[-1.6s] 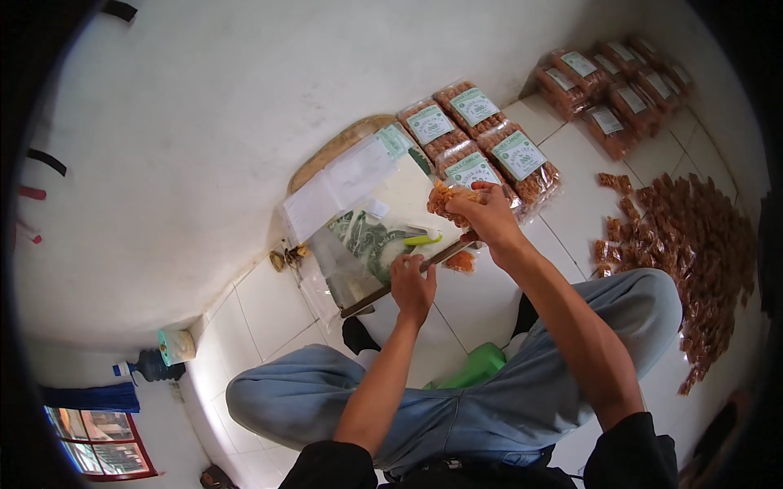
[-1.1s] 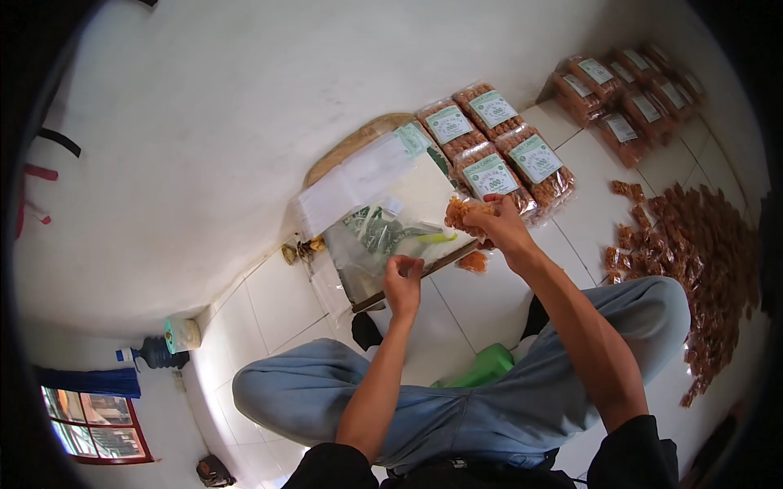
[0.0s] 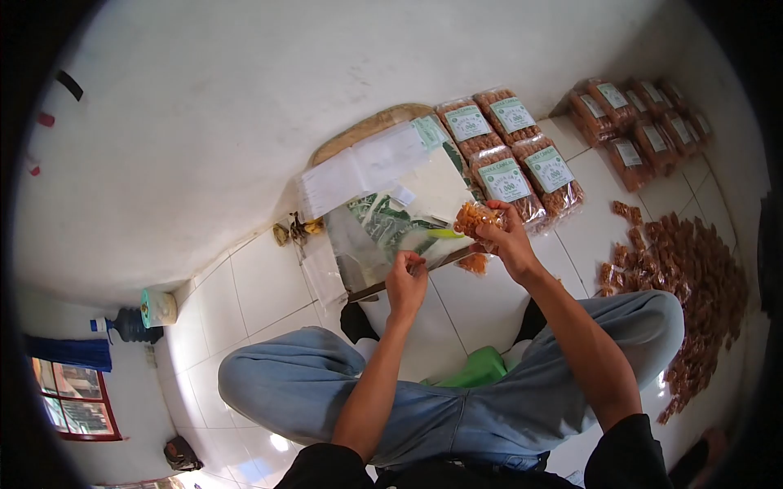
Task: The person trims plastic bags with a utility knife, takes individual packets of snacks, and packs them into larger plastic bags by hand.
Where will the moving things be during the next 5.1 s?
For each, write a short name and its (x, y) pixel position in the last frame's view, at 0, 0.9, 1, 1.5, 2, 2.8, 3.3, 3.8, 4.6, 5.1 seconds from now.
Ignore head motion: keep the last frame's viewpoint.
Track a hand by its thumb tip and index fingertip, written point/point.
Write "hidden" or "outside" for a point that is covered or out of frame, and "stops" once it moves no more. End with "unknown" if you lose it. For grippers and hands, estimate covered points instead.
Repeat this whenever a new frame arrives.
clear plastic bag: (378, 236) (384, 233) (384, 233) (384, 236) (361, 239) (364, 249) (370, 242) (381, 233) (385, 230) (375, 235)
bunch of orange snack packets: (475, 220) (477, 222) (477, 222) (460, 232) (441, 253) (449, 266) (436, 261) (443, 254) (436, 242) (428, 238)
left hand: (424, 263)/(416, 259) (431, 265)/(425, 248) (434, 264)/(427, 249) (437, 264)/(427, 247) (431, 265)/(404, 237) (417, 266)/(412, 246) (421, 271)/(411, 242) (424, 273)/(420, 240) (439, 282)/(437, 255) (427, 275)/(407, 256)
right hand: (481, 227)/(488, 204) (482, 227)/(490, 205) (482, 227)/(489, 204) (471, 236)/(468, 213) (444, 262)/(451, 231) (450, 273)/(457, 247) (447, 268)/(440, 242) (434, 265)/(452, 237) (450, 241)/(441, 241) (431, 246)/(445, 222)

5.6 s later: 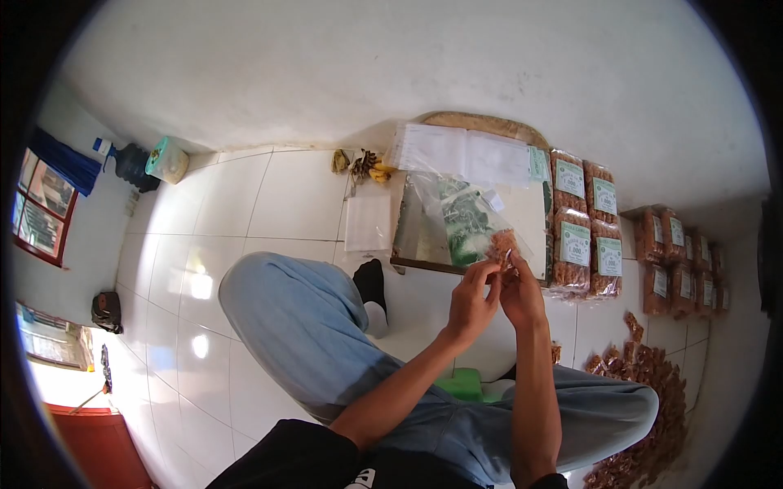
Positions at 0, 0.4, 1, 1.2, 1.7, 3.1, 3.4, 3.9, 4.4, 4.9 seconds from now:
clear plastic bag: (465, 220) (485, 217) (478, 217) (472, 216) (463, 219) (460, 234) (460, 230) (471, 234) (491, 244) (497, 262)
bunch of orange snack packets: (504, 247) (506, 239) (500, 249) (493, 252) (479, 259) (467, 264) (469, 258) (479, 251) (493, 242) (483, 243)
left hand: (496, 276)/(496, 265) (500, 287)/(498, 283) (512, 278)/(506, 256) (510, 265)/(508, 249) (505, 276)/(501, 272) (501, 313)/(497, 308) (502, 315)/(497, 306) (495, 309)/(490, 295) (493, 317)/(494, 313) (505, 344)/(506, 340)
right hand: (517, 254)/(502, 246) (522, 245)/(508, 235) (500, 261)/(516, 239) (487, 269)/(494, 248) (472, 279)/(479, 256) (468, 275)/(485, 245) (472, 267)/(488, 243) (497, 257)/(493, 242) (506, 251)/(502, 238) (484, 255)/(502, 236)

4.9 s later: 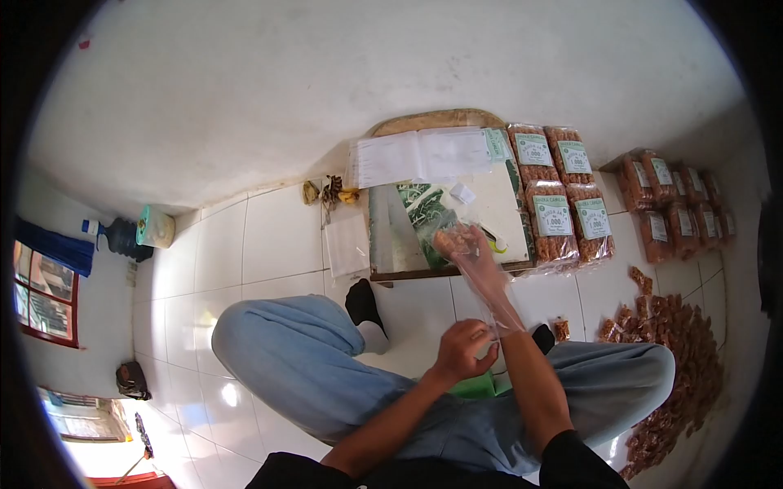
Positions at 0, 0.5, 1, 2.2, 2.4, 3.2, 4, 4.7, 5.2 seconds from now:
clear plastic bag: (467, 257) (462, 250) (462, 247) (441, 241) (442, 244) (454, 256) (458, 260) (462, 269) (464, 267)
bunch of orange snack packets: (453, 241) (451, 243) (449, 241) (430, 243) (435, 247) (427, 243) (431, 250) stops
left hand: (492, 338)/(492, 334) (445, 223)/(434, 209) (443, 211)/(428, 214) (425, 239)/(426, 236) (424, 243)/(428, 236) (445, 243)/(447, 242) (423, 259)/(442, 218) (416, 263)/(439, 227) (424, 272)/(438, 222)
right hand: (455, 252)/(471, 229) (454, 260)/(467, 230) (458, 258)/(456, 228) (443, 250)/(448, 233) (439, 250)/(441, 233) (441, 248)/(431, 236) (452, 254)/(445, 234) (446, 269)/(440, 251) (442, 258)/(442, 245)

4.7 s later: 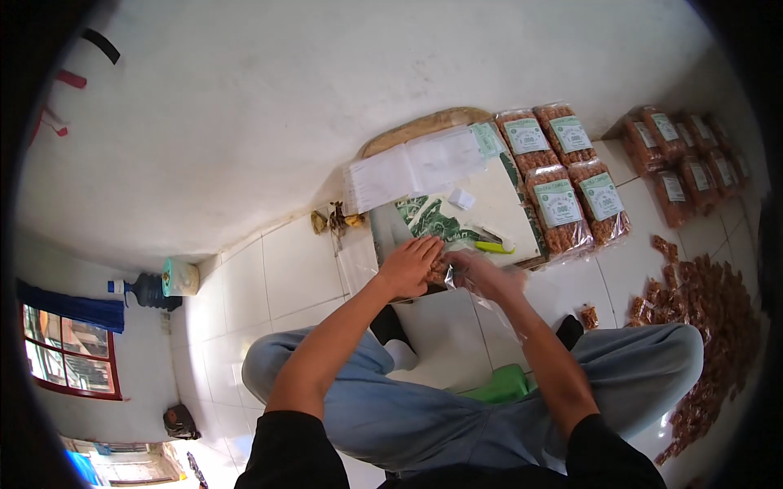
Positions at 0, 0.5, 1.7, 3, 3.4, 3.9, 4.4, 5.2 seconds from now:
bunch of orange snack packets: hidden hidden (593, 319) (624, 305) (606, 310) (603, 306) (598, 313) (607, 253)
left hand: (424, 279)/(440, 240) (434, 287)/(439, 235) (434, 286)/(439, 235) (439, 293)/(443, 236) unknown
right hand: (454, 281)/(446, 264) (449, 271)/(447, 257) (491, 291)/(479, 272) (622, 315)/(633, 300) (620, 300)/(634, 309) (597, 317)/(613, 294) (589, 313)/(610, 301) (599, 254)/(607, 242)

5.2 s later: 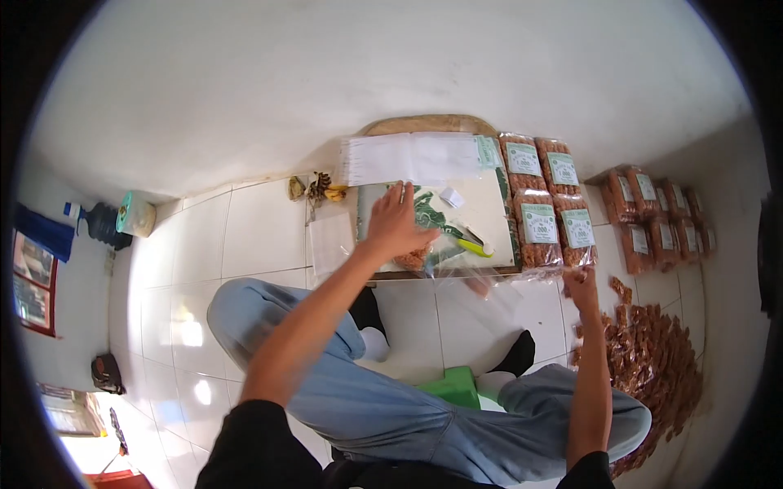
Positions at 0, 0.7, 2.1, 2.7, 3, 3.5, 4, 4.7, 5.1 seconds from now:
clear plastic bag: (450, 271) (450, 271) (454, 274) (454, 276) (455, 272) (454, 272) (450, 268) (442, 264) (438, 261)
bunch of orange snack packets: (573, 279) (499, 333) (501, 305) (464, 276) (451, 263) (452, 267) (449, 259) stops
left hand: (436, 236)/(406, 181) (508, 324)/(495, 311) (489, 332)/(480, 340) (494, 334)/(486, 341) (427, 308)/(431, 288) (403, 260)/(439, 236) (402, 266)/(441, 232) (407, 276)/(436, 216) (392, 226)/(384, 243)
right hand: (566, 277)/(575, 268) (500, 346)/(510, 316) (508, 314)/(503, 296) (475, 281)/(461, 268) (468, 263)/(451, 260) (466, 255)/(448, 257) (468, 248)/(447, 247) (447, 251)/(435, 244) (451, 247)/(439, 249)

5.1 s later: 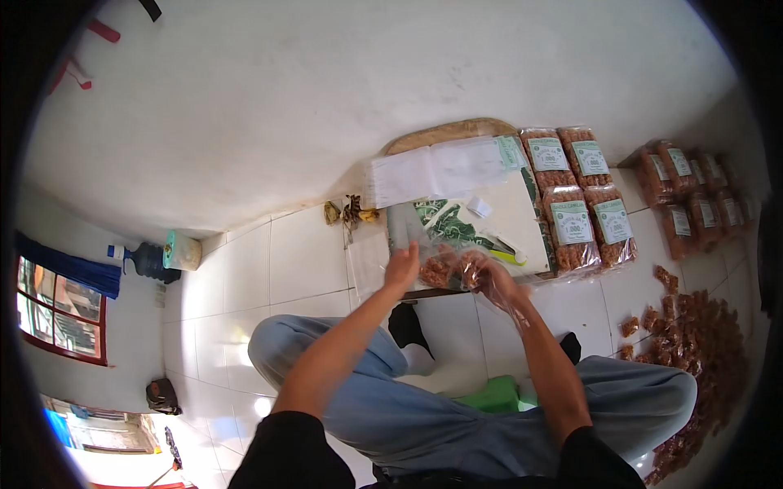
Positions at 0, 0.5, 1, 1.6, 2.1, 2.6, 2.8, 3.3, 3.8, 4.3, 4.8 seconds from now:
clear plastic bag: (471, 274) (476, 277) (472, 270) (468, 265) (473, 261) (473, 259) (473, 260) (466, 254) (467, 256) (465, 253) (461, 251)
bunch of orange snack packets: (438, 269) (451, 275) (454, 269) (454, 258) (461, 250) (459, 250) (459, 252) (446, 248) (444, 241) stops
bunch of orange snack packets: (472, 270) (471, 272) (471, 268) (470, 263) (475, 254) (473, 249) (472, 250) (465, 246) (458, 239) stops
left hand: (420, 244)/(416, 261) (445, 244)/(437, 241) (443, 246)/(436, 242) (442, 243)/(429, 236) (461, 245)/(454, 226) (466, 252)/(464, 229) (467, 254)/(467, 228) (422, 222)/(407, 217) (443, 234)/(424, 221) (444, 233)/(418, 220) (452, 239)/(417, 220)
right hand: (479, 261)/(466, 265) (471, 261)/(462, 267) (486, 254)/(474, 257) (478, 277)/(476, 260) (477, 261)/(476, 244) (465, 255)/(460, 241) (462, 250)/(458, 239) (464, 241)/(465, 244) (461, 238)/(458, 252) (462, 249)/(461, 245) (461, 247)/(463, 243)

